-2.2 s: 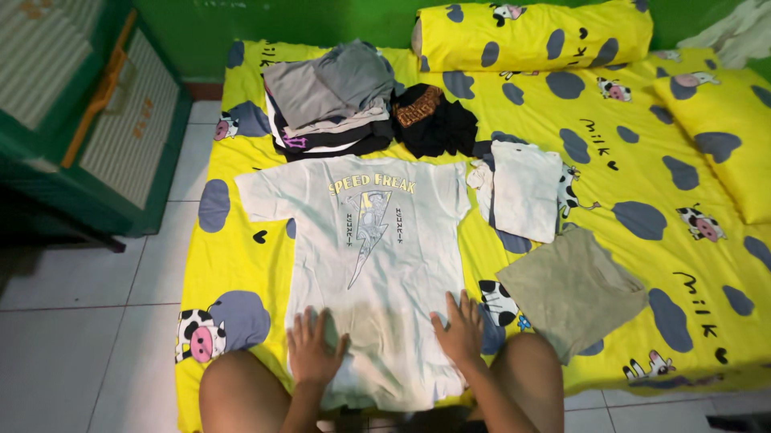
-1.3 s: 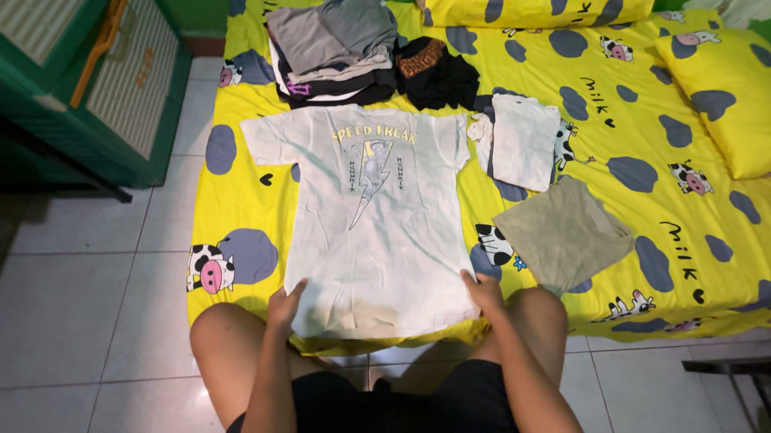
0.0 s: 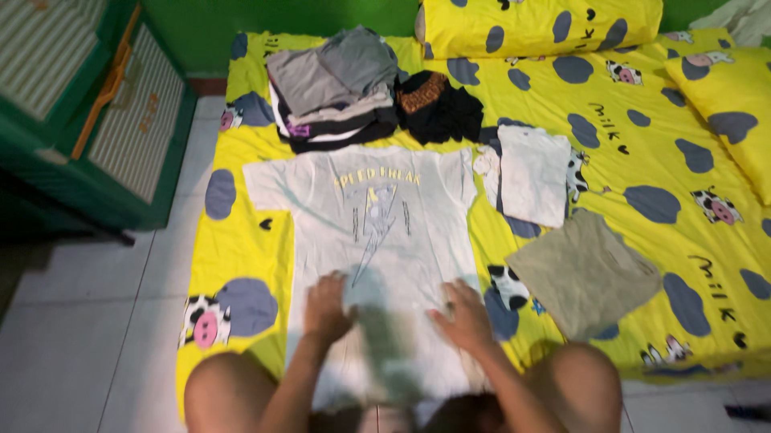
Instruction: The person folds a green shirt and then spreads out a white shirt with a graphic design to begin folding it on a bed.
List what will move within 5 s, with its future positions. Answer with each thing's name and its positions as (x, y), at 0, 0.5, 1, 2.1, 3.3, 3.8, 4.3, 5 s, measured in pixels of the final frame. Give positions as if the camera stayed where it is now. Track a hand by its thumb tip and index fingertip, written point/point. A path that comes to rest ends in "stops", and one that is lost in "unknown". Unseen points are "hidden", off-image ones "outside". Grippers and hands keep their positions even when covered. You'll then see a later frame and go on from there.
white graphic T-shirt: (379, 265) (381, 264) (374, 246) (373, 251) (375, 241) (376, 241) (378, 246) (377, 253)
left hand: (355, 308)/(343, 275) (386, 214)/(372, 188) (360, 172)/(354, 155) (257, 181)/(243, 190) (271, 216)/(255, 213) (272, 214)/(263, 217) (259, 224)/(250, 227) (358, 205)/(342, 187)
right hand: (431, 312)/(445, 283) (392, 219)/(394, 199) (406, 173)/(414, 153) (406, 175)/(416, 155) (310, 221)/(312, 195) (312, 223)/(314, 196) (310, 229)/(316, 197) (429, 185)/(440, 166)

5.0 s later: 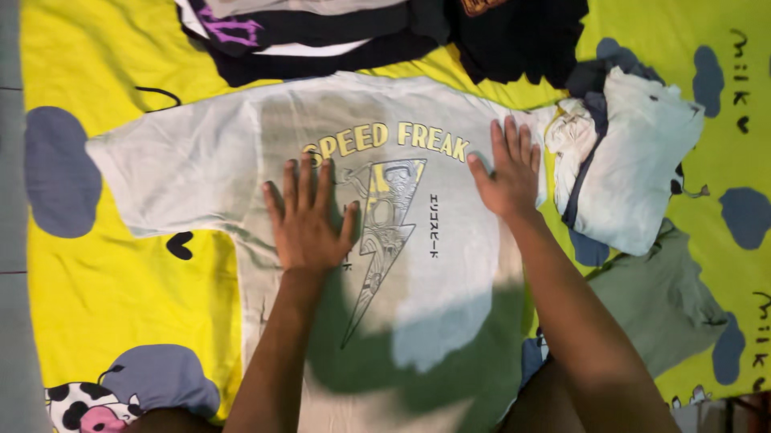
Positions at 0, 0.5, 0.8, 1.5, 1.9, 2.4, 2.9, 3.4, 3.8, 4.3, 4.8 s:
white graphic T-shirt: (376, 279) (380, 284) (379, 282) (387, 280) (384, 282) (379, 290) (381, 310) (385, 311) (384, 311) (389, 334) (388, 319)
left hand: (353, 205)/(324, 159) (354, 211)/(323, 165) (351, 211)/(322, 167) (350, 208)/(322, 167) (350, 209)/(322, 166) (328, 290)/(295, 246) (292, 351)/(249, 322) (272, 370)/(256, 355) (264, 384)/(253, 376) (332, 409)/(320, 379) (352, 398)/(321, 358)
right hand: (470, 158)/(494, 121) (531, 199)/(546, 191) (532, 173)/(526, 176) (598, 163)/(598, 149) (485, 208)/(514, 177) (488, 252)/(514, 222) (457, 345)/(495, 313) (496, 356)/(516, 342) (499, 358)/(516, 342) (446, 399)/(475, 366) (419, 389)/(443, 349)

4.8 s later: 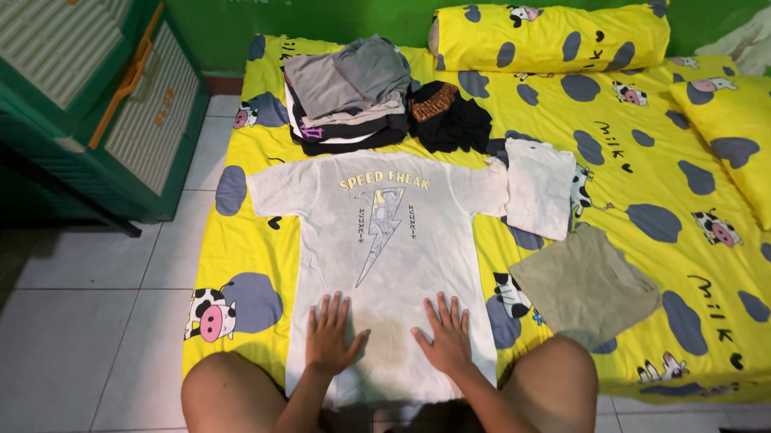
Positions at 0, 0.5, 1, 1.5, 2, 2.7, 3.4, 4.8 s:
white graphic T-shirt: (385, 271) (389, 269) (380, 257) (378, 258) (375, 254) (382, 267) (389, 274) (389, 276)
left hand: (365, 332)/(344, 297) (379, 248)/(358, 222) (329, 183)/(304, 164) (371, 192)/(365, 174) (369, 180)/(362, 158) (352, 251)/(331, 226) (327, 301)/(301, 278) (322, 359)/(316, 361)
right hand: (413, 330)/(427, 298) (393, 258)/(407, 231) (405, 192)/(423, 168) (404, 185)/(423, 162) (410, 181)/(422, 163) (378, 253)/(394, 226) (426, 299)/(462, 270) (406, 393)/(411, 331)

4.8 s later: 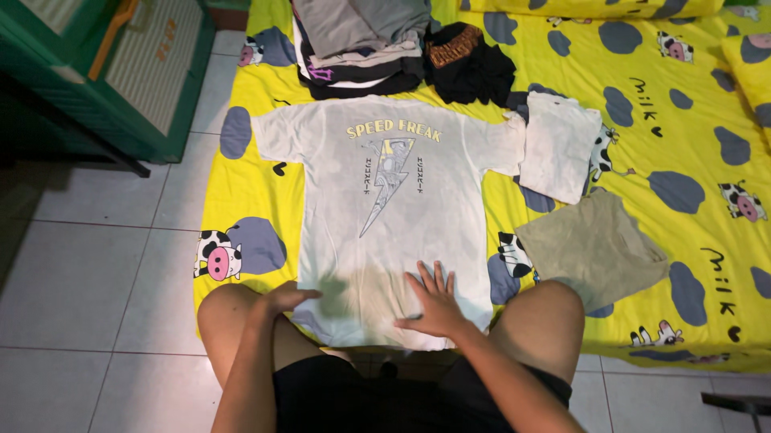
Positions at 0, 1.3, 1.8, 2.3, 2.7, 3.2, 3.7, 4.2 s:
white graphic T-shirt: (390, 223) (390, 218) (392, 213) (410, 208) stops
left hand: (322, 295)/(317, 297) (287, 180)/(293, 179) (285, 116)/(288, 114) (416, 111)/(408, 102) (394, 166)/(387, 150) (380, 252)/(371, 223) (386, 283)/(372, 245) (395, 320)/(385, 266)
right hand: (398, 330)/(408, 275) (354, 287)/(355, 283) (365, 295)/(369, 297) (374, 313)/(379, 317) (381, 321)/(389, 326) (395, 315)/(409, 325) (411, 323)/(417, 325) (419, 333)/(427, 332)

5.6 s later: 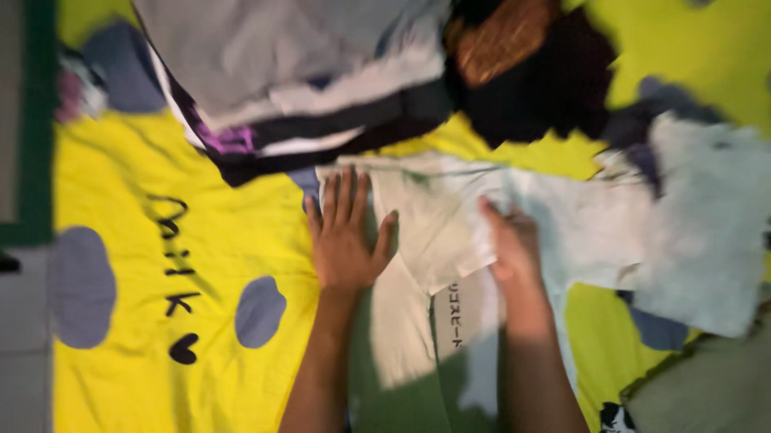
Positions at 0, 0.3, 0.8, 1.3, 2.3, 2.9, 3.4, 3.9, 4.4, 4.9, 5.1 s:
white graphic T-shirt: (452, 331) (450, 318) (448, 307) (442, 292) (437, 283) (439, 288) (448, 347) (441, 369) (445, 387) (447, 396) (450, 403)
left hand: (390, 218)/(358, 175) (407, 222)/(375, 171) (432, 224)/(418, 172) (411, 225)/(412, 191) (351, 172)/(348, 169) (379, 200)/(361, 155) (364, 211)/(341, 168) (388, 407)/(355, 362) outside outside outside
right hand: (482, 205)/(481, 206) (507, 202)/(506, 196) (505, 203)/(511, 186) (419, 260)/(450, 198) (381, 276)/(378, 265) (395, 256)/(399, 208) (373, 207)/(383, 162) (401, 383)/(417, 329) outside outside outside

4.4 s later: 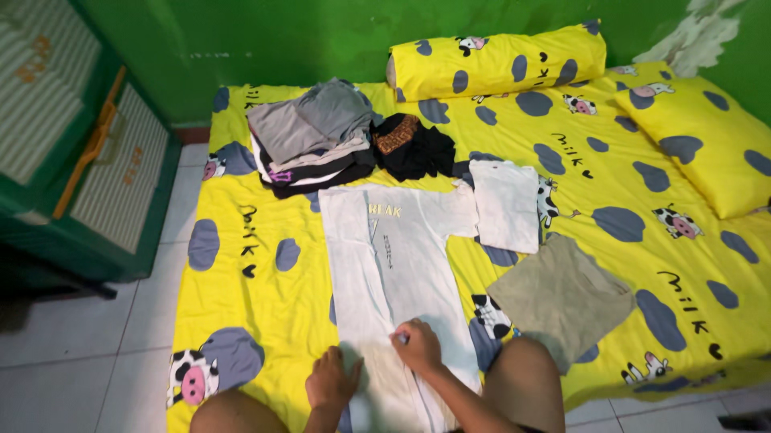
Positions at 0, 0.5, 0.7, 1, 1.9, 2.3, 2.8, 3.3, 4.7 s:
white graphic T-shirt: (395, 295) (397, 299) (397, 300) (400, 307) (386, 286) (384, 285) (370, 300) (378, 300) (385, 311)
left hand: (360, 360)/(338, 350) (366, 395)/(353, 410) (366, 398)/(350, 424) outside (453, 262)/(450, 237) (450, 248)/(448, 237) (387, 217)/(381, 216) (362, 216)/(367, 217) (354, 368)/(345, 371)
right hand: (391, 336)/(398, 332) (393, 360)/(402, 360) (398, 371)/(401, 363) (408, 401)/(414, 393) (435, 305)/(451, 289) (435, 320)/(450, 323) (433, 368)/(432, 351) (419, 410)/(415, 391) (414, 381)/(427, 384)

